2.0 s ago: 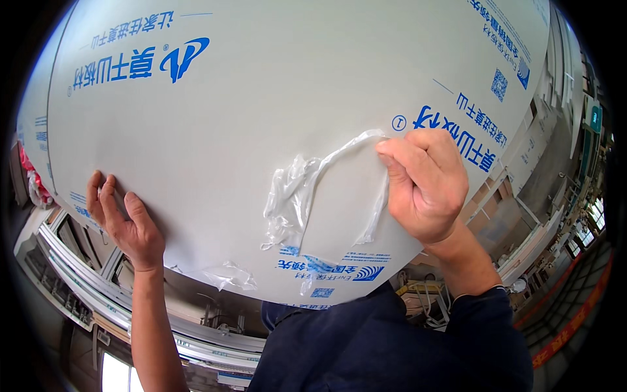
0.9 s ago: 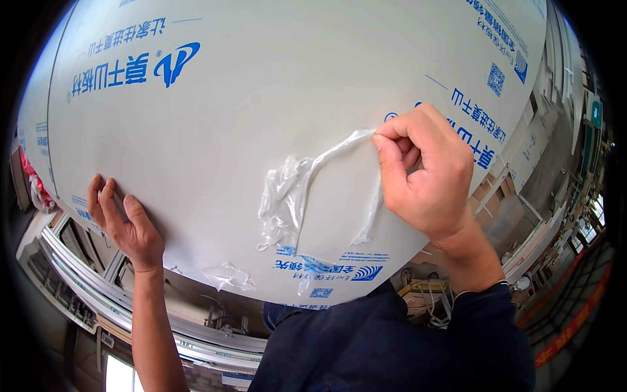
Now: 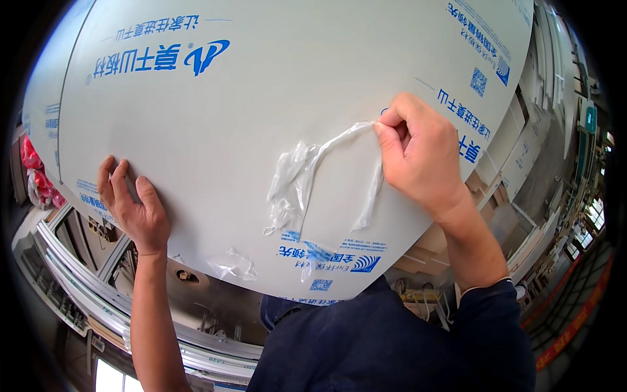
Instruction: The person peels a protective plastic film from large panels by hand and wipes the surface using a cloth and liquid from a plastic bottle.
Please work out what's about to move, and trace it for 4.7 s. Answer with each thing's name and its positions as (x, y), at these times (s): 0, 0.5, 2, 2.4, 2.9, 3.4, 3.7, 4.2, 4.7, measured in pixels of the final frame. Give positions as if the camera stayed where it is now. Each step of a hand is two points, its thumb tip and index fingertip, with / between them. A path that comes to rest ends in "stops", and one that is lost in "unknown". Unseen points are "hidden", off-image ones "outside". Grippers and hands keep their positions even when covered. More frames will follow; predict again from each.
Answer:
long crumpled strip of clear protective film: (327, 147) (323, 151) (326, 171) (326, 171) (326, 171) (326, 171) (326, 171) hidden hidden
left hand: (137, 180)/(126, 160) (136, 180)/(125, 161) (140, 156)/(127, 141) (275, 163)/(240, 129) (409, 195)/(377, 149) (380, 183)/(334, 166) (352, 167)/(308, 161) outside unknown
right hand: (384, 128)/(393, 131) (381, 127)/(392, 131) (339, 273)/(334, 248) (351, 305)/(348, 287) (393, 288)/(398, 267) (478, 212)/(482, 190) (481, 193)/(479, 170) (541, 101)/(537, 89) (537, 58)/(531, 54)

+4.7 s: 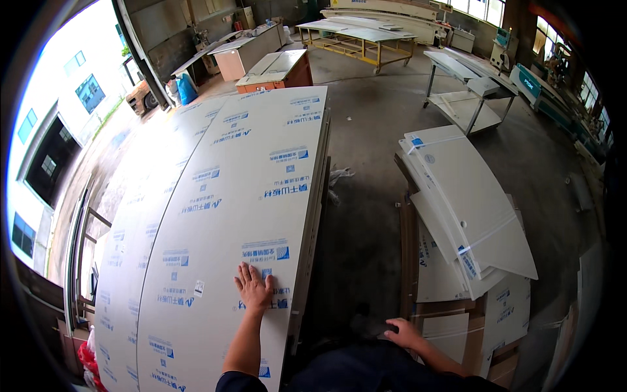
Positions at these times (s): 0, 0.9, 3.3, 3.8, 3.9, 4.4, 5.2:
left hand: (269, 277)/(249, 267) (289, 125)/(272, 126) (315, 100)/(302, 104) (309, 113)/(306, 115) (307, 110)/(303, 112) (314, 62)/(313, 64) (305, 42)/(304, 43)
right hand: (385, 333)/(386, 321) (382, 148)/(381, 146) (358, 93)/(356, 95) (364, 78)/(367, 84) (366, 76)/(369, 82) (367, 90)/(370, 94) (340, 54)/(341, 56)

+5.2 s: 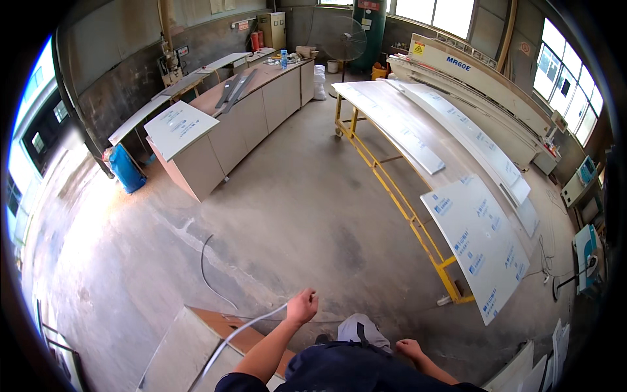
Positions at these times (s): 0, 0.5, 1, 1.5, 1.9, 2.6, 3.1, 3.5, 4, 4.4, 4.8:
clear plastic bottle with blue label: (284, 60) (284, 60) (284, 60) (284, 60) (284, 60) (284, 60) (285, 59) (289, 48) (301, 61) (318, 76) (332, 117)
blue bottle cap: (284, 51) (284, 51) (284, 51) (284, 51) (284, 51) (284, 51) (284, 51) (290, 41) (300, 49) (314, 60) (335, 89)
beige cloth rag: hidden hidden (295, 60) (295, 60) (295, 60) (295, 60) (298, 48) (286, 49) (294, 66) (307, 79) (318, 103)
left hand: (314, 297)/(311, 293) (250, 281)/(248, 287) (273, 197)/(274, 202) (279, 131)/(276, 136) (273, 127)/(272, 131) (286, 73)/(275, 74) (290, 69)/(283, 71) (292, 59)/(284, 58) (298, 74)/(293, 77) (314, 94)/(321, 98) (322, 134)/(329, 142)
right hand: (395, 344)/(394, 347) (380, 231)/(379, 233) (354, 176)/(356, 177) (349, 137)/(350, 137) (324, 83)/(324, 83) (297, 64)/(300, 69) (302, 48)/(303, 48) (284, 49)/(282, 48) (290, 73)/(288, 80) (303, 94)/(306, 95) (322, 120)/(321, 127)

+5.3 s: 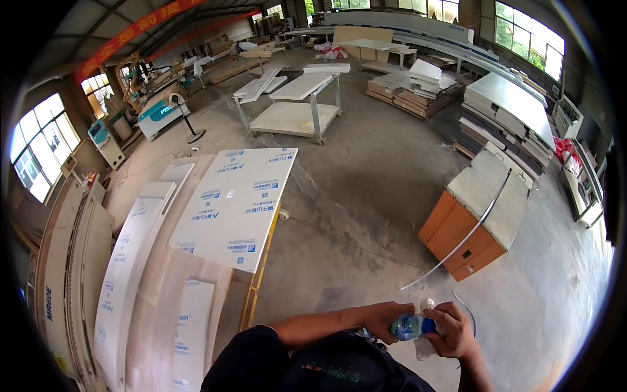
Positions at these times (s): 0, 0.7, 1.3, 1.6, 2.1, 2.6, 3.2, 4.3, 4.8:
clear plastic bottle with blue label: (408, 327) (536, 256) (580, 231) (585, 218) (589, 187) (581, 159) (572, 134) (545, 107) (553, 120)
blue bottle cap: (427, 325) (561, 236) (593, 217) (595, 205) (597, 186) hidden hidden hidden hidden
beige cloth rag: (425, 338) (560, 241) (591, 228) (594, 213) (594, 195) (582, 162) (574, 142) (540, 103) (549, 118)
left hand: (395, 340)/(412, 320) (509, 282)/(517, 275) (566, 250)/(567, 247) (575, 234)/(577, 232) (584, 200)/(584, 199) (579, 171)/(578, 168) (571, 145)/(570, 142) (545, 115)/(542, 114) (554, 122)/(556, 126)
right hand: (422, 337)/(428, 313) (534, 280)/(539, 261) (578, 245)/(579, 241) (586, 230)/(586, 222) (591, 204)/(591, 202) (578, 174)/(578, 168) (571, 148)/(570, 144) (533, 104)/(533, 104) (526, 105)/(526, 105)

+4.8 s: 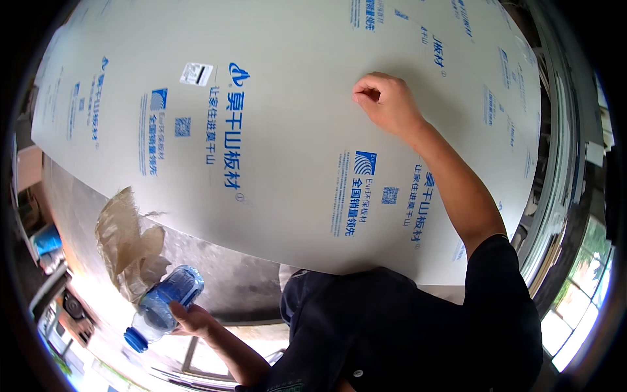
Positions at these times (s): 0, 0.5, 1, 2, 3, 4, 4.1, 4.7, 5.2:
clear plastic bottle with blue label: (165, 306) (182, 312) (179, 311) (176, 299) (177, 304) (178, 310) (178, 302) stops
beige cloth rag: (129, 247) (132, 249) (127, 248) (129, 235) (125, 240) (121, 245) (125, 237) (127, 238) (133, 230)
left hand: (169, 304)/(144, 300) (182, 312)/(154, 307) (178, 314)/(152, 303) (178, 305)/(155, 294) (175, 312)/(151, 305) (172, 312)/(156, 302) (172, 309)/(156, 299) (174, 310)/(161, 301) (187, 309)/(164, 294)
right hand: (360, 99)/(359, 99) (356, 105)/(359, 106) (359, 105)/(363, 104) (358, 117)/(354, 114) (355, 136)/(347, 111) (361, 106)/(363, 105) (363, 104)/(365, 103) (353, 128)/(349, 109) (353, 132)/(345, 117)

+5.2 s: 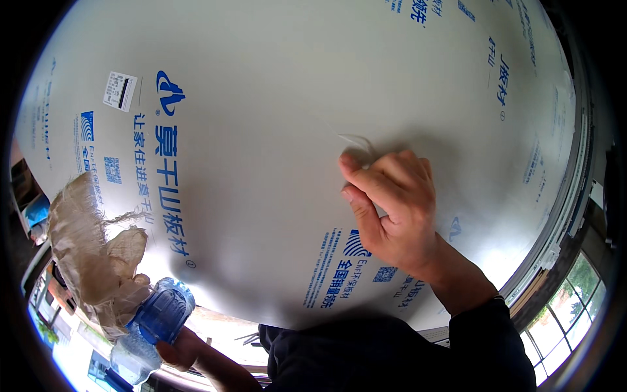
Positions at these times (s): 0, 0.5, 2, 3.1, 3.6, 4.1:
right hand: (351, 186)/(342, 167) (352, 191)/(346, 158) (366, 165)/(374, 163) (372, 152)/(379, 157) (371, 132)/(377, 140) (340, 198)/(337, 147)

